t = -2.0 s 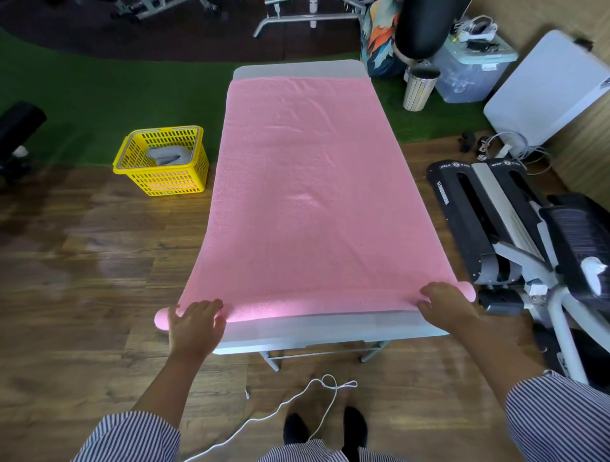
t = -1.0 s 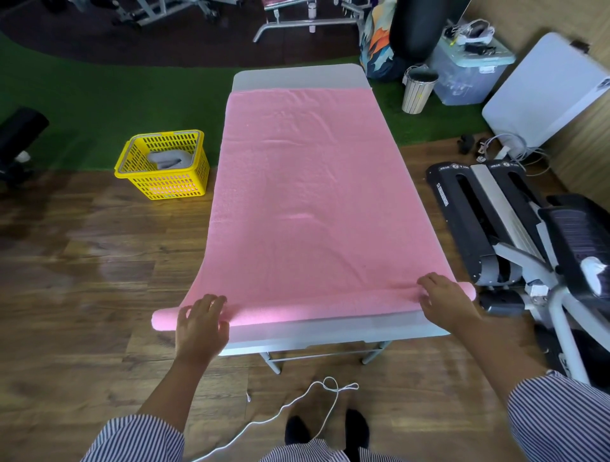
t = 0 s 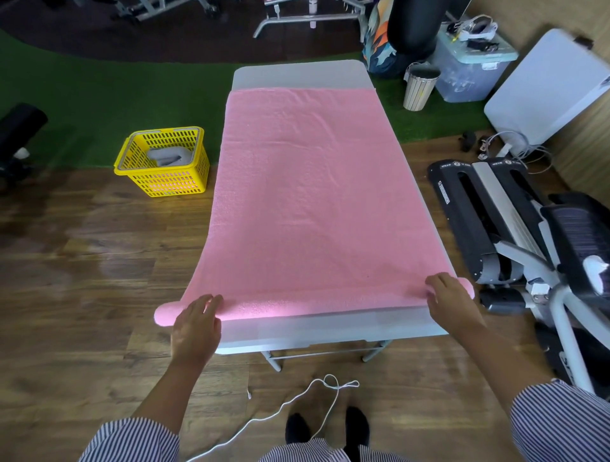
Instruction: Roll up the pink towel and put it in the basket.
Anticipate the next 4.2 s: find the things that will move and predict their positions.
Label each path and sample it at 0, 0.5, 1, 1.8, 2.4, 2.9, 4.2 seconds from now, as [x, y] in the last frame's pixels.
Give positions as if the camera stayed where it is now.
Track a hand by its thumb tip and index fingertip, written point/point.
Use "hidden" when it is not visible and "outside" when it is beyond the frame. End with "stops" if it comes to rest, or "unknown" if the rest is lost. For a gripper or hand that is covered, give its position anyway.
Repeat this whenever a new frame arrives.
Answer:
pink towel: [312, 211] [315, 216] [314, 216] [314, 217] [315, 219] [316, 225] [313, 226]
left hand: [209, 325]/[217, 304] [228, 319]/[232, 313] [211, 338]/[216, 312] [207, 337]/[210, 313] [207, 324]/[217, 307] [212, 323]/[218, 308] [227, 326]/[230, 311]
right hand: [437, 303]/[430, 291] [458, 315]/[452, 315] [453, 322]/[449, 307] [450, 318]/[444, 301] [454, 310]/[443, 297] [444, 306]/[440, 302] [439, 304]/[430, 294]

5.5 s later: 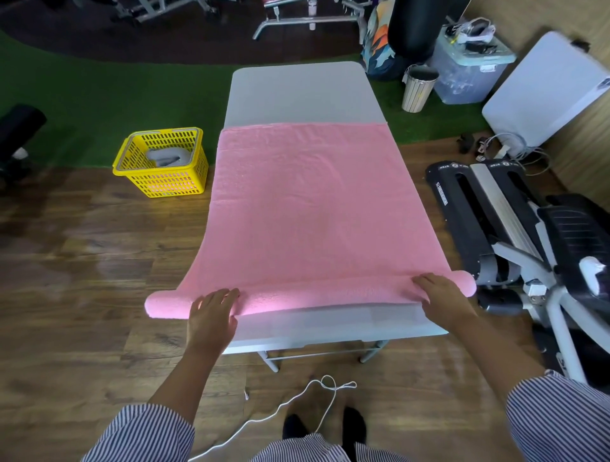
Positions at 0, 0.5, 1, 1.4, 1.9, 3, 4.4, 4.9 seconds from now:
left hand: [228, 331]/[235, 302] [225, 321]/[232, 296] [224, 303]/[227, 292] [237, 294]/[242, 281] [235, 296]/[241, 278] [242, 301]/[243, 272] [229, 280]/[233, 266] [237, 288]/[237, 274]
right hand: [426, 301]/[414, 280] [430, 286]/[420, 277] [414, 281]/[405, 270] [412, 271]/[406, 267] [408, 278]/[402, 270] [412, 269]/[409, 261] [420, 261]/[412, 251] [413, 266]/[411, 255]

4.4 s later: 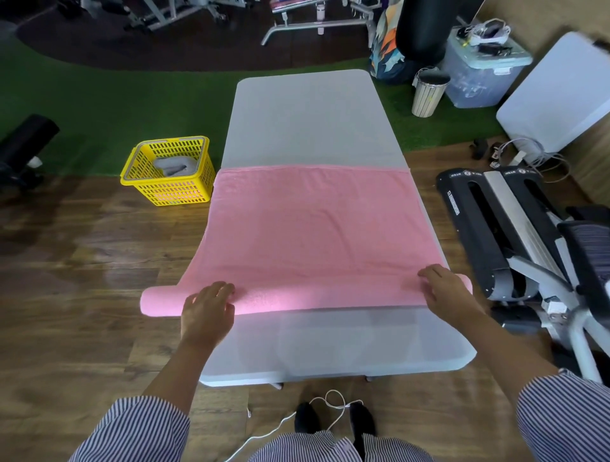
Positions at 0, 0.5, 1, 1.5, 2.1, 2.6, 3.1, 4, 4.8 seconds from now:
pink towel: [314, 245] [315, 249] [313, 248] [314, 257] [315, 259] [315, 262] [313, 265] stops
left hand: [224, 308]/[229, 293] [233, 316]/[234, 301] [238, 320]/[237, 295] [227, 302]/[239, 288] [240, 315]/[248, 293] [197, 320]/[209, 290] [198, 312]/[208, 293] [232, 300]/[233, 282] [235, 296]/[239, 282]
right hand: [428, 289]/[420, 278] [421, 296]/[419, 281] [420, 294]/[417, 278] [423, 288]/[413, 276] [422, 295]/[417, 277] [430, 310]/[425, 288] [430, 300]/[423, 284] [415, 290]/[411, 272] [419, 277]/[411, 268]

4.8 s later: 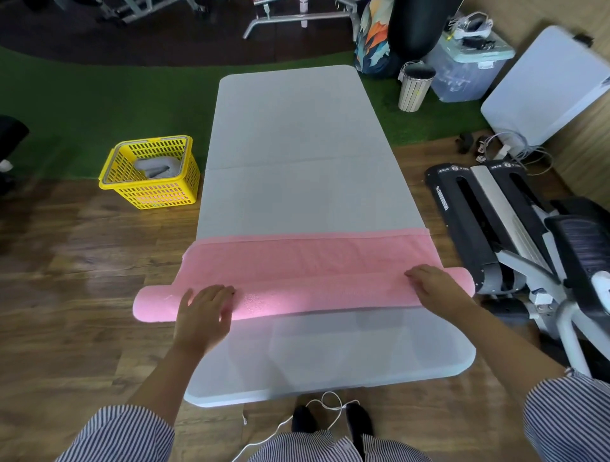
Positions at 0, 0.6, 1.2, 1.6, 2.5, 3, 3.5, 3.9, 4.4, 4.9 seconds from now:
pink towel: [309, 277] [309, 293] [309, 309] [310, 302] [316, 304] [308, 320] [303, 314] [274, 292] [273, 296] [280, 330]
left hand: [226, 312]/[229, 295] [232, 311]/[236, 295] [239, 316]/[245, 302] [236, 338]/[236, 305] [199, 339]/[218, 301] [216, 291]/[245, 271] [230, 280]/[249, 260] [243, 290]/[250, 245] [262, 325]/[252, 263] [265, 384]/[252, 299]
right hand: [416, 283]/[407, 273] [415, 292]/[408, 279] [413, 303]/[409, 285] [408, 307]/[401, 280] [406, 295]/[405, 285] [357, 248]/[341, 250] [305, 247]/[317, 249] [272, 269]/[268, 262] [290, 279]/[282, 264] [311, 351]/[293, 278]

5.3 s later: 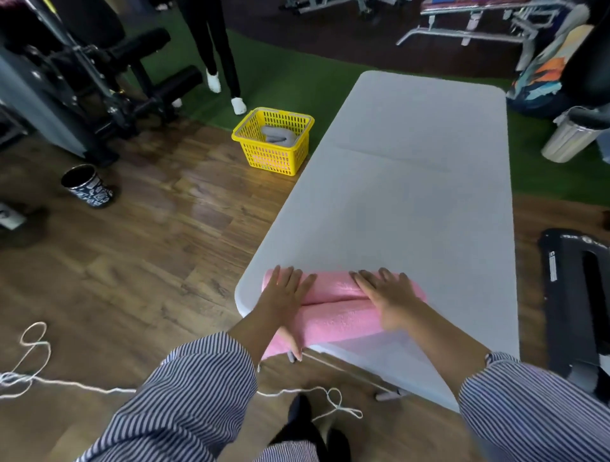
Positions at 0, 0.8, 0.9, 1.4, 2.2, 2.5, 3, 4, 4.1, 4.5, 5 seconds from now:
pink towel: [335, 308] [338, 319] [338, 318] [340, 310] [317, 303] [273, 272] [186, 217] [204, 101] [208, 94] [225, 80] [256, 98]
left hand: [301, 351]/[310, 272] [313, 361]/[308, 286] [309, 353]/[310, 285] [309, 340]/[317, 286] [275, 326]/[287, 272] [235, 292]/[243, 253] [146, 245]/[160, 210] [180, 117]/[190, 103] [184, 109]/[195, 95] [203, 88]/[217, 78] [238, 105]/[249, 97]
right hand: [385, 314]/[354, 267] [380, 324]/[349, 279] [382, 331]/[349, 279] [383, 346]/[367, 310] [344, 317]/[334, 278] [299, 285]/[292, 254] [203, 231]/[207, 199] [215, 110]/[220, 95] [218, 105]/[225, 88] [224, 90]/[242, 87] [255, 102]/[268, 105]

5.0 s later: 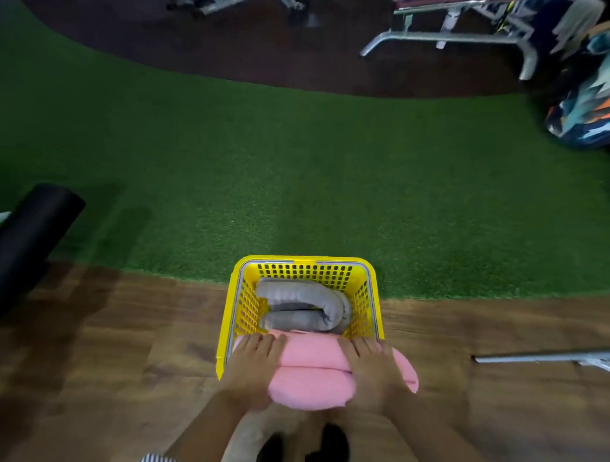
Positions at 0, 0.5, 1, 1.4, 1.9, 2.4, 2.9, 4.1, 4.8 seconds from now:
pink towel: [317, 370] [309, 342] [312, 354] stops
rolled gray towel: [303, 304] [303, 304] [303, 304] [303, 304] [309, 302] [313, 302] [312, 304] [307, 342] [312, 340]
left hand: [269, 414]/[281, 349] [287, 358]/[294, 321] [289, 365]/[298, 331] [302, 336]/[295, 312] [296, 322]/[298, 300] [293, 324]/[294, 313] [294, 319]/[294, 300] [288, 354]/[300, 317] [305, 315]/[302, 313]
right hand: [343, 424]/[346, 365] [326, 357]/[326, 326] [331, 365]/[326, 334] [317, 333]/[328, 320] [340, 296]/[338, 283] [327, 312]/[337, 284] [328, 316]/[334, 295] [334, 354]/[331, 322] [327, 324]/[331, 321]

